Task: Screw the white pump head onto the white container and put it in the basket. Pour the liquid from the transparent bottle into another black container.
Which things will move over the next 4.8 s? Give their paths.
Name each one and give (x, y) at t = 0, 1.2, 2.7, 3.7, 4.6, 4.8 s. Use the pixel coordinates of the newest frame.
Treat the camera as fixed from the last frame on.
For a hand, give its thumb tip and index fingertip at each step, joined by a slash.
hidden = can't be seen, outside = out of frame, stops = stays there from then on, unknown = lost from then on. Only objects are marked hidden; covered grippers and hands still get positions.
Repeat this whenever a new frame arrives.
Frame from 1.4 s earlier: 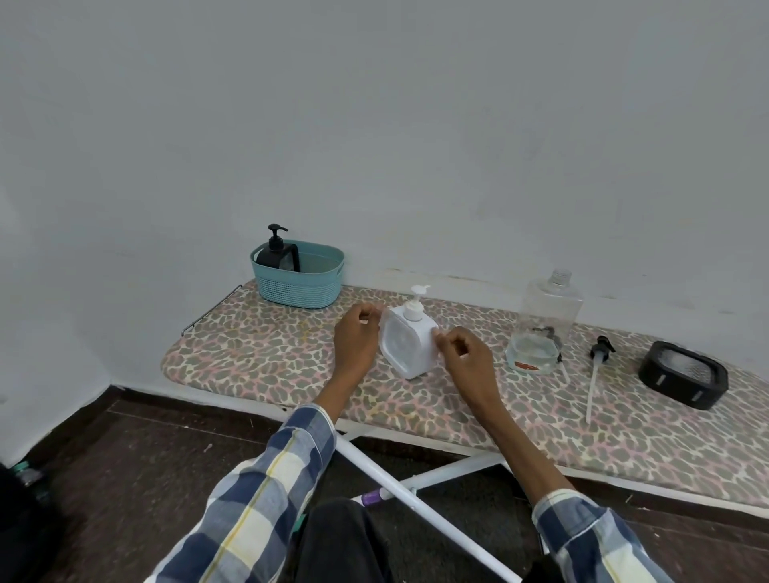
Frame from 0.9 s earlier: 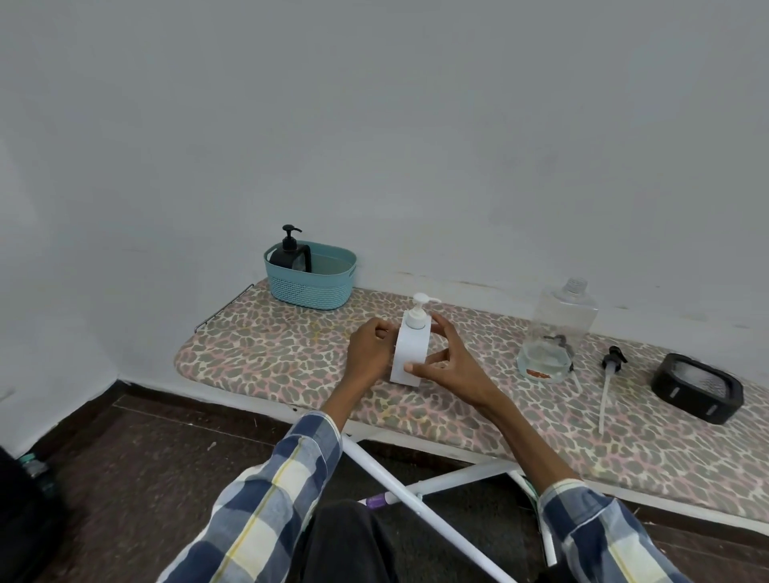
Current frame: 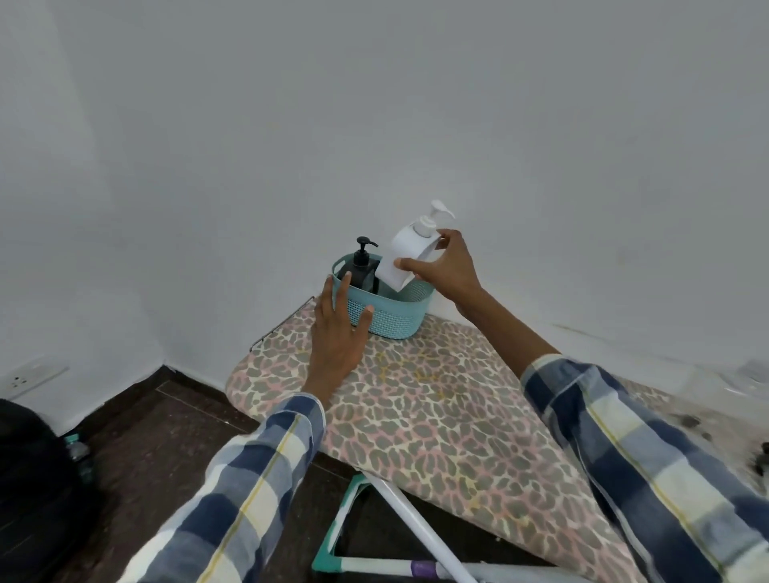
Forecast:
white pump dispenser bottle: (407, 255) (382, 281) stops
black square container with clear sides: hidden hidden outside outside (611, 428) (600, 419)
left hand: (368, 307)/(347, 274) (380, 320)/(352, 284) (708, 449)/(701, 406) (693, 459)/(663, 407) (582, 428)/(556, 399) (563, 403)/(536, 377)
right hand: (397, 263)/(436, 236) (425, 305)/(434, 281) outside outside (710, 458)/(721, 462) (708, 453)/outside

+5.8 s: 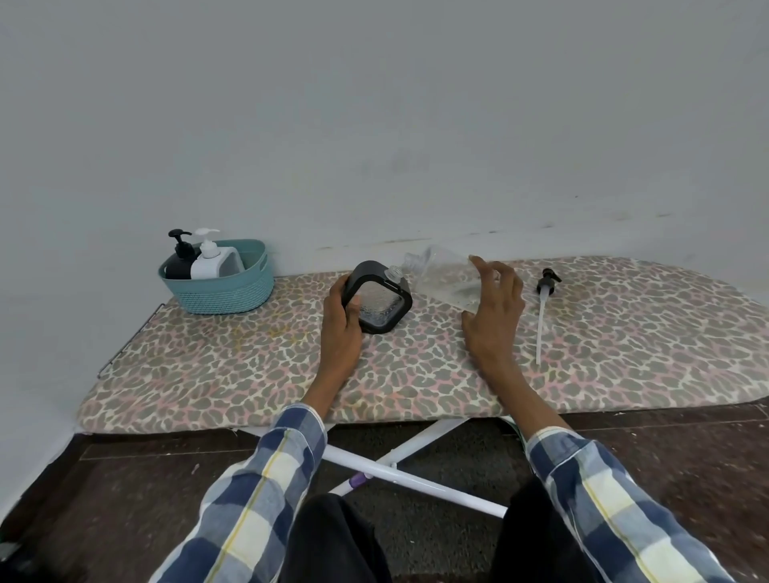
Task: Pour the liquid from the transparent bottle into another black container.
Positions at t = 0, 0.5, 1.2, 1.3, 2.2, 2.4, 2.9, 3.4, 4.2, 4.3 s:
transparent plastic bottle: (447, 279) (449, 280) (459, 279) (459, 277) (460, 267) (460, 266) (459, 265) stops
right hand: (471, 317)/(473, 263) (480, 321)/(474, 263) (496, 315)/(479, 258) (497, 313)/(478, 256) (511, 298)/(473, 241) (513, 294)/(472, 239) (515, 291)/(471, 236) (516, 287)/(469, 233) stops

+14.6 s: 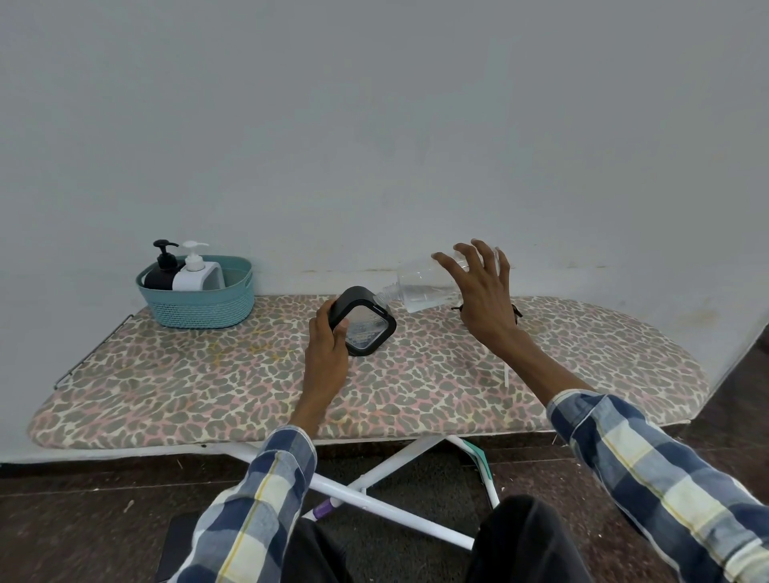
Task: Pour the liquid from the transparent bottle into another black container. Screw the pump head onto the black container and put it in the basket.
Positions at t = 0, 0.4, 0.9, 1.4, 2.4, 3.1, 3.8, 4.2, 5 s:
black pump head with short tube: hidden hidden hidden (474, 318) (485, 314) (473, 311) (423, 258) (382, 274) (372, 290)
left hand: (343, 318)/(334, 301) (343, 318)/(334, 301) (333, 321)/(324, 312) (329, 326)/(325, 325) (339, 327)/(334, 329) (337, 329)/(334, 327) (337, 330)/(341, 319) stops
right hand: (488, 304)/(443, 258) (487, 305)/(444, 258) (427, 331)/(443, 282) (409, 326)/(446, 297) (479, 320)/(475, 313) (465, 307)/(479, 304) (413, 263)/(432, 258) (376, 284)/(386, 274) (364, 302)/(380, 285)

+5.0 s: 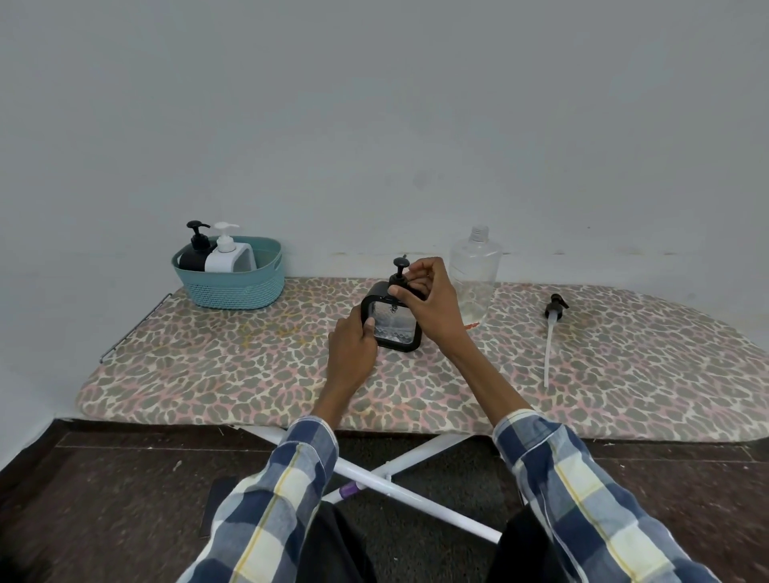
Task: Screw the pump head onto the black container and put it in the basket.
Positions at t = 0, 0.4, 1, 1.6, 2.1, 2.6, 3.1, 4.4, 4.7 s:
left hand: (366, 317)/(369, 309) (364, 317)/(368, 309) (365, 317)/(370, 312) (366, 317)/(370, 313) (366, 316)/(369, 311) (366, 318)/(370, 313) (367, 318)/(371, 315) (407, 326)/(372, 323) (409, 326)/(371, 326)
right hand: (392, 289)/(410, 271) (405, 283)/(398, 274) (391, 285)/(395, 274) (382, 294)/(399, 278) (390, 284)/(400, 279) (393, 288)/(399, 281) (391, 285)/(404, 279) (393, 291)/(414, 291) (393, 293)/(415, 292)

